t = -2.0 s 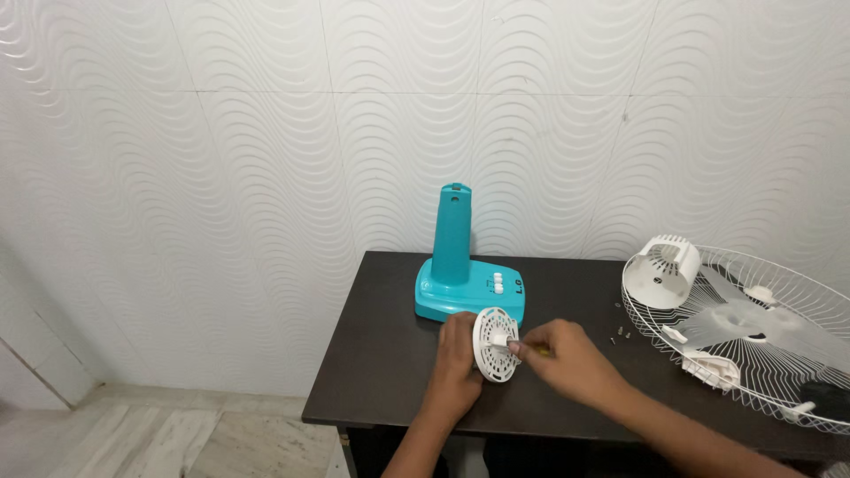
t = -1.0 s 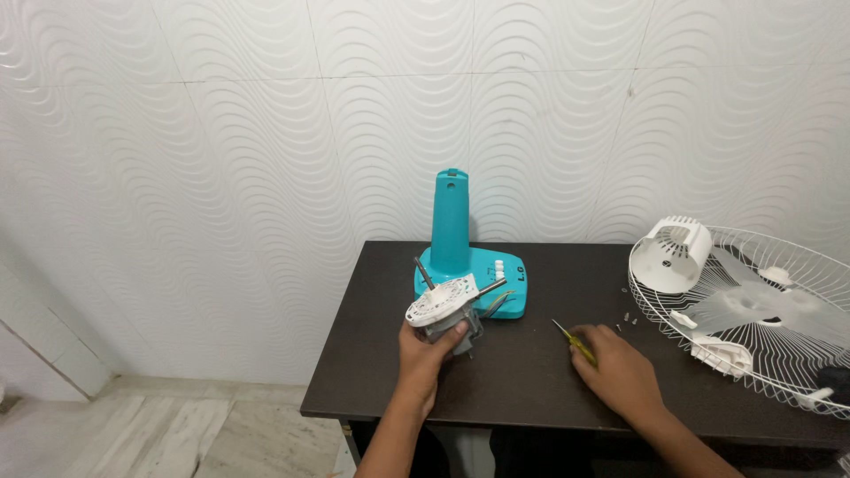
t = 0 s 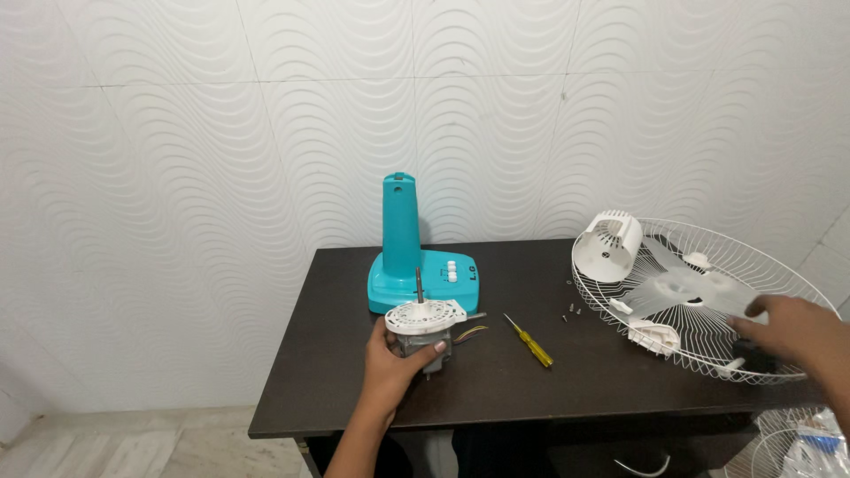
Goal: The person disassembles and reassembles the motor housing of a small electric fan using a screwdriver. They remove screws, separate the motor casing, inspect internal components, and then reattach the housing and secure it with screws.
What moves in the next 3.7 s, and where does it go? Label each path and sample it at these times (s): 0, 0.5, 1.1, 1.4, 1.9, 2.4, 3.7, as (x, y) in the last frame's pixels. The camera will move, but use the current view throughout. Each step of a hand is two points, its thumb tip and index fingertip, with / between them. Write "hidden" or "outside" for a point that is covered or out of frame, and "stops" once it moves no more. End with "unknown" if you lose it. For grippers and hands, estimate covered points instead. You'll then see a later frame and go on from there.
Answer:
grey fan motor with white vented plate: (422, 333) (433, 336) (440, 327) (440, 327) (440, 327) (444, 327) (459, 329)
black gearbox with white knob: (754, 355) (745, 282) (506, 334) (504, 332) (500, 332) (521, 318) (523, 315)
left hand: (441, 344)/(415, 313) (443, 337)/(415, 321) (359, 311)/(389, 308) (385, 310)/(392, 301) (374, 318)/(439, 288) (427, 360)/(464, 313) (475, 352)/(455, 309)
right hand: (730, 324)/(753, 319) (736, 294)/(746, 273) (520, 327)/(499, 315) (519, 323)/(500, 322) (517, 332)/(505, 324) (547, 309)/(518, 322) (550, 308)/(528, 320)

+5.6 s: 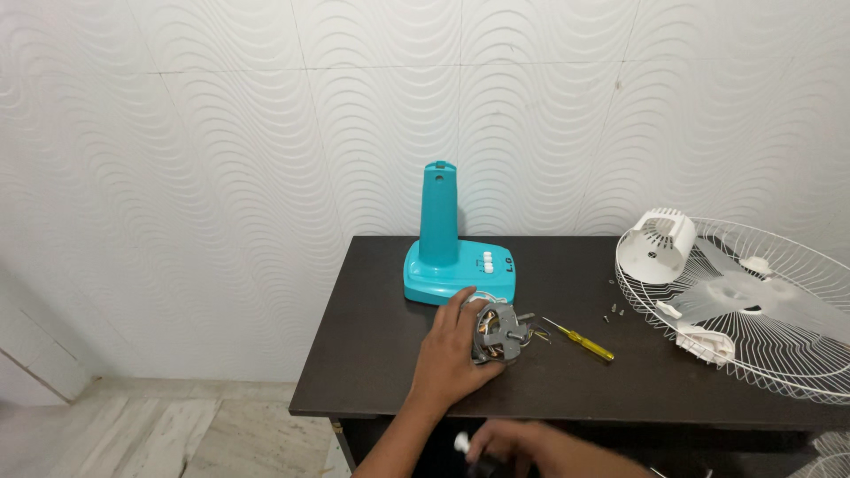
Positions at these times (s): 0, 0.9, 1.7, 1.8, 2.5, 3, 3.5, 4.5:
grey fan motor with white vented plate: (495, 329) (492, 332) (476, 327) (479, 327) (487, 332) (481, 331) (471, 328) (473, 330)
black gearbox with white knob: (483, 463) (528, 330) (490, 327) (493, 326) (509, 336) (503, 337) (487, 318) (492, 327)
left hand: (501, 364)/(484, 302) (502, 365)/(484, 302) (507, 355)/(469, 298) (508, 356)/(469, 298) (496, 367)/(477, 306) (496, 365)/(477, 304) (501, 355)/(467, 290) (502, 361)/(467, 293)
right hand: outside/(489, 467) (537, 349)/(535, 316) (533, 350)/(488, 309) (534, 349)/(481, 316) (526, 360)/(512, 315) (516, 360)/(506, 314) (504, 342)/(483, 297) (519, 333)/(472, 314)

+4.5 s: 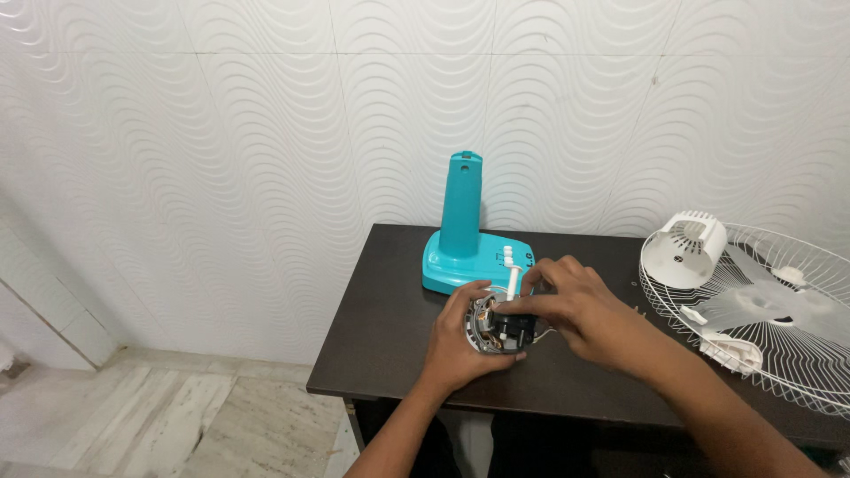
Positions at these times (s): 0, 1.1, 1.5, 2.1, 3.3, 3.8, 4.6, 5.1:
grey fan motor with white vented plate: (493, 324) (490, 322) (485, 315) (506, 311) (493, 341) (511, 339) (520, 342) (521, 342)
black gearbox with white knob: (513, 323) (514, 330) (508, 311) (522, 268) (500, 314) (522, 323) (522, 327) (535, 318)
left hand: (521, 357)/(488, 287) (518, 356)/(487, 287) (518, 336)/(468, 298) (527, 325)/(480, 293) (532, 354)/(464, 313) (518, 386)/(467, 332) (518, 353)/(518, 297) (523, 332)/(531, 310)
right hand: (540, 330)/(493, 308) (519, 354)/(502, 310) (520, 361)/(513, 297) (516, 311)/(517, 243) (482, 374)/(505, 296) (519, 375)/(514, 303) (534, 367)/(515, 299) (538, 361)/(517, 298)

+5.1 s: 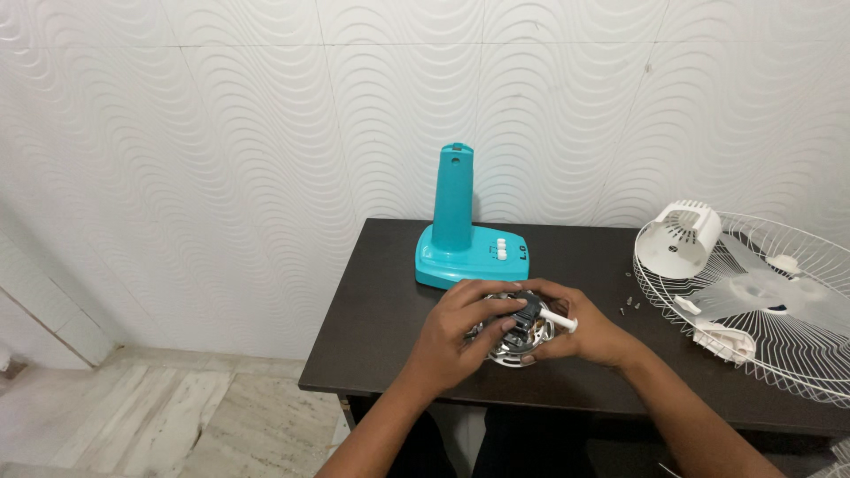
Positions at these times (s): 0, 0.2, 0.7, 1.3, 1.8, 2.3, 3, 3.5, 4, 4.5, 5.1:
grey fan motor with white vented plate: (514, 336) (517, 337) (510, 330) (511, 320) (507, 327) (512, 332) (514, 325) (485, 318) (480, 309) stops
black gearbox with white knob: (526, 312) (522, 304) (519, 308) (513, 292) (515, 315) (514, 318) (517, 308) (492, 301) (485, 286) (481, 280) (482, 279)
left hand: (514, 326)/(522, 304) (517, 330)/(516, 307) (523, 371)/(497, 285) (532, 349)/(493, 262) (539, 352)/(480, 256) (529, 355)/(513, 286) (530, 354)/(516, 300) (493, 348)/(500, 297) (487, 332)/(493, 277) (491, 324)/(487, 267) (492, 322)/(484, 267)
right hand: (531, 355)/(510, 291) (532, 359)/(508, 295) (534, 356)/(508, 292) (524, 347)/(509, 282) (521, 344)/(504, 294) (525, 345)/(512, 291) (541, 355)/(535, 265) (675, 294)/(673, 278) (649, 301)/(643, 291) (624, 309)/(623, 293) (635, 332)/(643, 324)

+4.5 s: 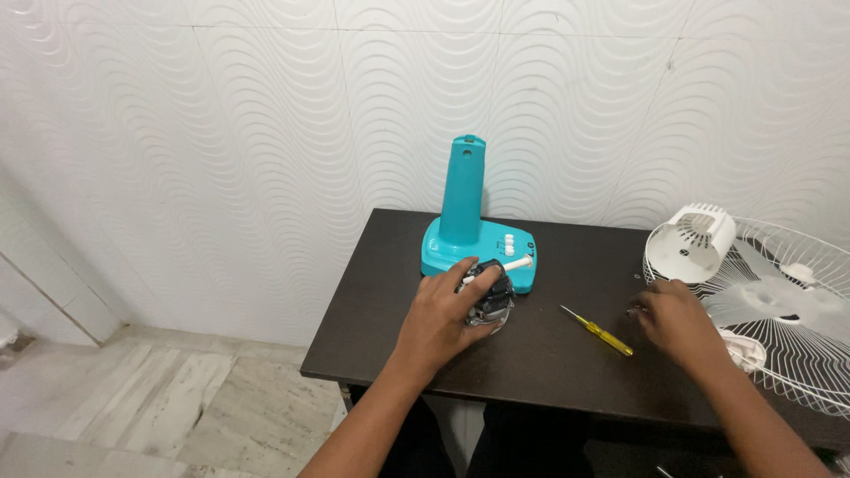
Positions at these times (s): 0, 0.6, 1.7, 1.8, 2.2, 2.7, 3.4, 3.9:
small metal screw: (630, 312) (639, 328) (647, 337) (647, 335) (630, 324) (526, 304) (515, 300) (514, 300)
right hand: (634, 315)/(633, 299) (644, 339)/(652, 331) (650, 346)/(653, 335) (651, 344)/(652, 333) (632, 333)/(629, 321) (533, 317)/(532, 303) (520, 310)/(522, 294) (518, 309)/(521, 295)

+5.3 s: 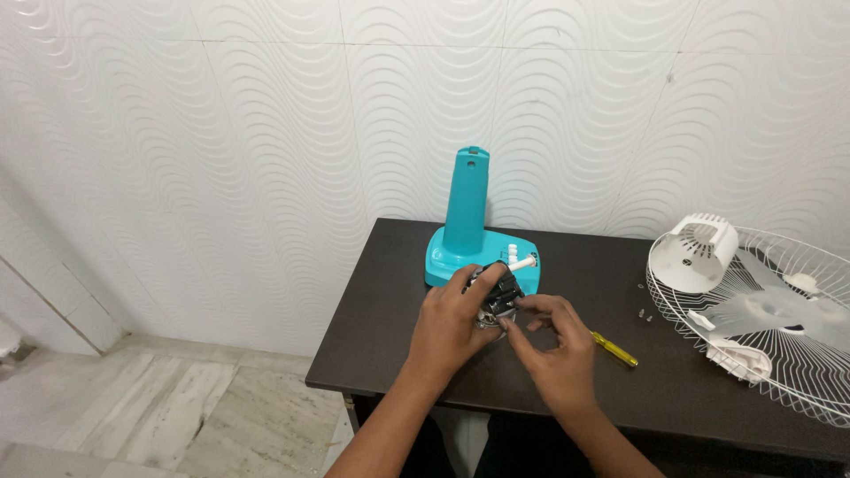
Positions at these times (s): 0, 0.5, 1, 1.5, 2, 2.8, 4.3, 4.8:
yellow screwdriver: (607, 345) (607, 345) (607, 345) (607, 345) (595, 340) (573, 309) (581, 407) (623, 410)
black gearbox with white knob: (501, 283) (500, 281) (498, 282) (498, 284) (497, 281) (508, 285) (538, 314) (537, 314)
left hand: (508, 326)/(502, 264) (492, 313)/(498, 262) (498, 315)/(499, 262) (490, 322)/(500, 263) (509, 322)/(500, 260) (512, 329)/(511, 265) (511, 320)/(558, 306) (506, 332)/(555, 306)
right hand: (504, 324)/(519, 304) (492, 314)/(526, 287) (490, 314)/(523, 286) (488, 325)/(528, 285) (605, 354)/(613, 344) (588, 321)/(581, 295) (568, 375)/(569, 360) (593, 371)/(595, 350)

